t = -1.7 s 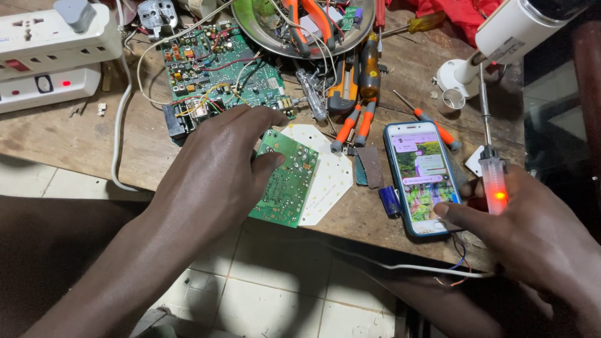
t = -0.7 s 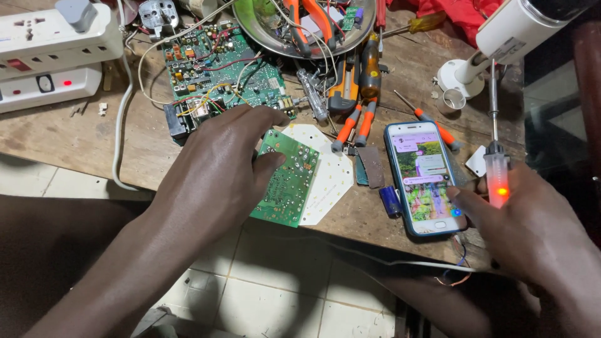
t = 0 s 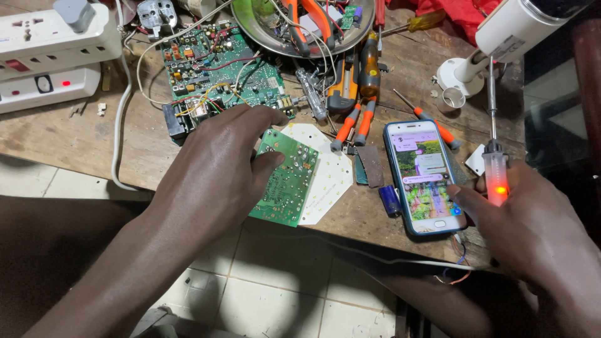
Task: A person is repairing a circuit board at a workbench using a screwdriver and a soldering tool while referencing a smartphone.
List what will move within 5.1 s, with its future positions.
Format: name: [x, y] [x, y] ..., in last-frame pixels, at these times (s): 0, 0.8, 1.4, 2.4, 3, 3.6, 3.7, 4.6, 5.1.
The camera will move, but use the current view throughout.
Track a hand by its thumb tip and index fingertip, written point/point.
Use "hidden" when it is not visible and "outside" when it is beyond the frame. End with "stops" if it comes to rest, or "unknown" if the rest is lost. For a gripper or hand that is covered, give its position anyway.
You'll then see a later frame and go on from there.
soldering iron with translucent glowing handle: [495, 158] [491, 162] [476, 161] [483, 161] [496, 162] [492, 160] [490, 159] [481, 160] [487, 162]
right hand: [456, 188]/[488, 200] [444, 211]/[476, 200] [426, 195]/[477, 204] [431, 199]/[478, 205] [452, 204]/[474, 218] [449, 188]/[478, 212] [449, 186]/[486, 202] [423, 189]/[480, 205] [434, 208]/[477, 207]

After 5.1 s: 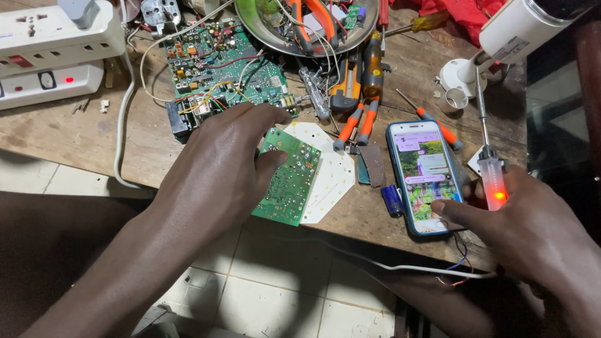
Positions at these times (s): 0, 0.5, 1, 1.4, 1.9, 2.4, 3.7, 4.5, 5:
soldering iron with translucent glowing handle: [490, 162] [494, 161] [499, 159] [496, 159] [498, 160] [503, 163] [497, 161] [497, 161] [478, 161]
right hand: [436, 208]/[479, 208] [448, 198]/[477, 206] [461, 190]/[481, 203] [458, 187]/[488, 197] [458, 191]/[480, 211] [469, 200]/[485, 206] [461, 189]/[486, 210] [457, 197]/[485, 207] [421, 199]/[477, 200]

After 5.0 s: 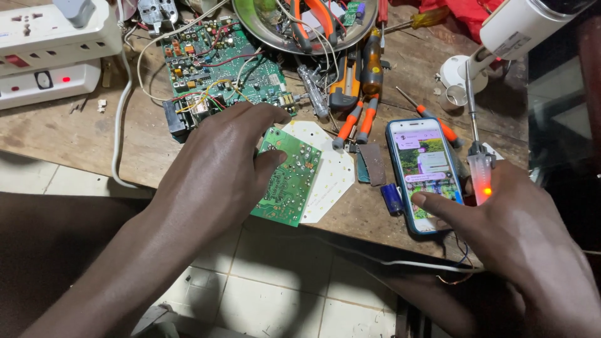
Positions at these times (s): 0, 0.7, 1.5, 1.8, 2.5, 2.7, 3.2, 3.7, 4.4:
soldering iron with translucent glowing handle: [479, 159] [496, 150] [510, 169] [511, 169] [509, 168] stops
right hand: [422, 197]/[478, 198] [458, 166]/[494, 183] [457, 220]/[473, 225] [463, 218]/[488, 215] [465, 216]/[481, 215] [466, 215]/[483, 217] [466, 216]/[482, 217] [461, 219]/[485, 219] [463, 217]/[489, 218]

